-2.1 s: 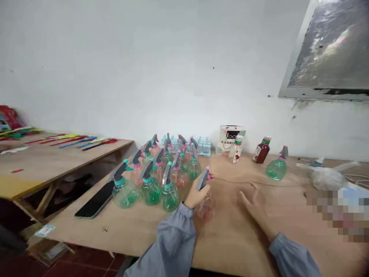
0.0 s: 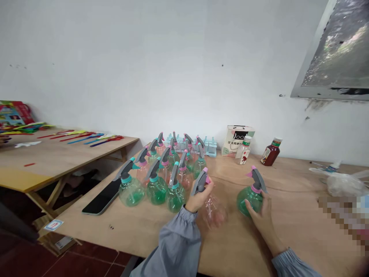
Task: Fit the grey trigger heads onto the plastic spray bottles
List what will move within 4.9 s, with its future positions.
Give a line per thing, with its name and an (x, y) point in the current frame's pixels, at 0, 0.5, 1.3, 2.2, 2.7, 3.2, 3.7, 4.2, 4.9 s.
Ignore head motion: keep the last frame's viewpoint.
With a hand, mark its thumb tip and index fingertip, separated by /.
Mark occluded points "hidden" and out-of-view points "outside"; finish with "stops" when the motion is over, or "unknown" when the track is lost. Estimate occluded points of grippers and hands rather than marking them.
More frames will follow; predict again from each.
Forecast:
green spray bottle with pink collar: (251, 197) (250, 203) (249, 202) (247, 202) (246, 201) (245, 202) (258, 195) (288, 171) (290, 172)
pink spray bottle with grey trigger: (212, 206) (206, 198) (205, 192) (206, 193) (206, 194) (207, 195) (206, 195) (222, 195) (233, 200)
left hand: (215, 183)/(213, 184) (210, 180)/(209, 178) (210, 181)/(205, 173) (212, 182)/(207, 174) (212, 182)/(207, 173) (212, 182)/(208, 174) (214, 183)/(208, 173) (227, 202)/(218, 179) (239, 209)/(229, 190)
right hand: (246, 200)/(257, 190) (245, 205)/(256, 195) (245, 185)/(244, 181) (247, 184)/(244, 182) (247, 184)/(244, 181) (243, 182)/(244, 177) (250, 196)/(263, 189) (282, 168)/(299, 173) (229, 193)/(226, 178)

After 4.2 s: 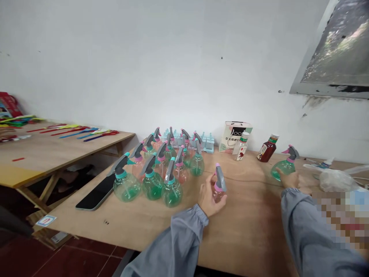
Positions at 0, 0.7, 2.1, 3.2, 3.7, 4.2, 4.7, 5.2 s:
pink spray bottle with grey trigger: (218, 191) (229, 196) (230, 200) (235, 206) (305, 192) (303, 188) (301, 183) (301, 183)
green spray bottle with teal collar: (197, 162) (197, 162) (207, 175) (208, 175) (212, 175) (213, 176) (233, 200) (239, 204)
left hand: (223, 197)/(215, 175) (235, 204)/(226, 185) (210, 179)/(202, 168) (212, 180)/(203, 168) (213, 181)/(205, 169) (214, 182)/(207, 169) (237, 212)/(230, 189) (209, 154)/(207, 148)
right hand: (277, 165)/(294, 170) (225, 189)/(223, 174) (227, 186)/(228, 181) (232, 201)/(236, 188) (304, 186)/(314, 191) unknown

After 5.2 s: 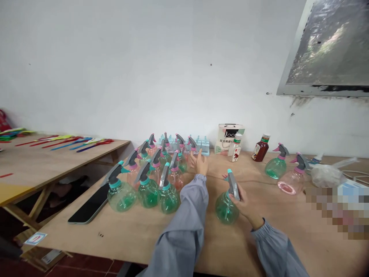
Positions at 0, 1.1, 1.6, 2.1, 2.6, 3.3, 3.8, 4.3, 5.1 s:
pink spray bottle with grey trigger: (193, 158) (202, 184) stops
left hand: (204, 157)/(202, 151) (206, 191)/(209, 180) stops
right hand: (227, 192)/(224, 179) (225, 190)/(223, 178) (223, 189)/(223, 178) (224, 188)/(224, 182) (224, 188)/(225, 185) (224, 188)/(224, 184) (222, 189)/(222, 186) (224, 209)/(234, 192) unknown

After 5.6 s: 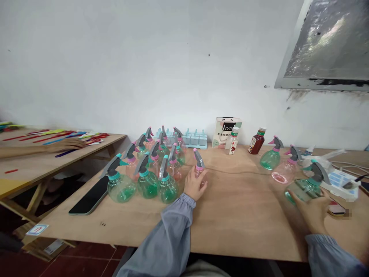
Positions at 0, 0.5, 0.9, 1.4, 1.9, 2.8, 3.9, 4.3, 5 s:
pink spray bottle with grey trigger: (199, 175) (198, 175) (205, 181) (207, 187) (205, 187) (206, 188) (206, 188) (209, 188) hidden
green spray bottle with teal collar: (167, 187) (167, 187) (167, 187) (167, 187) (170, 185) (182, 189) stops
left hand: (204, 182)/(206, 170) (204, 182)/(207, 171) (208, 194)/(214, 180) (184, 193)/(190, 189) (174, 188)/(177, 178) (185, 195)/(190, 183) stops

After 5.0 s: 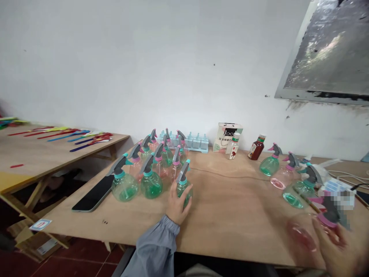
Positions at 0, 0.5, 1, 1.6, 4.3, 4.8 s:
green spray bottle with teal collar: (183, 191) (184, 190) (196, 188) (210, 182) (212, 185) (212, 184)
pink spray bottle with grey trigger: (176, 168) (176, 168) (176, 168) (176, 169) (192, 176) (192, 175)
left hand: (188, 195)/(192, 185) (187, 196)/(192, 185) (198, 197)/(204, 181) (179, 166)/(169, 156) (198, 174)/(193, 169) (197, 174)/(193, 169)

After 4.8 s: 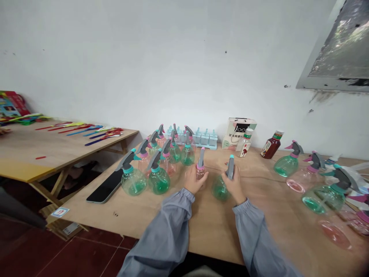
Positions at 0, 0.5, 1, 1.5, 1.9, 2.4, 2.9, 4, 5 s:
green spray bottle with teal collar: (222, 185) (218, 187) (254, 167) (268, 162) stops
pink spray bottle with grey trigger: (199, 174) (200, 174) (200, 174) (200, 173) (210, 177) (215, 182) (215, 182) (217, 182) (228, 182)
green spray bottle with teal collar: (187, 155) (187, 155) (187, 155) (187, 155) (187, 155) (187, 153) (194, 161) (198, 166) (197, 167)
left hand: (205, 172)/(201, 167) (205, 173)/(201, 167) (205, 173)/(201, 168) (205, 173)/(201, 167) (215, 184)/(209, 165) (195, 159)/(193, 149) (198, 168)/(199, 158) (202, 174)/(204, 162) (201, 174)/(203, 162)
right hand: (222, 170)/(225, 166) (211, 177)/(226, 162) (247, 167)/(261, 166) (263, 164)/(278, 166) (212, 171)/(218, 154) (212, 170)/(219, 159) (213, 170)/(219, 159) (217, 170)/(218, 158) (226, 163)/(227, 160)

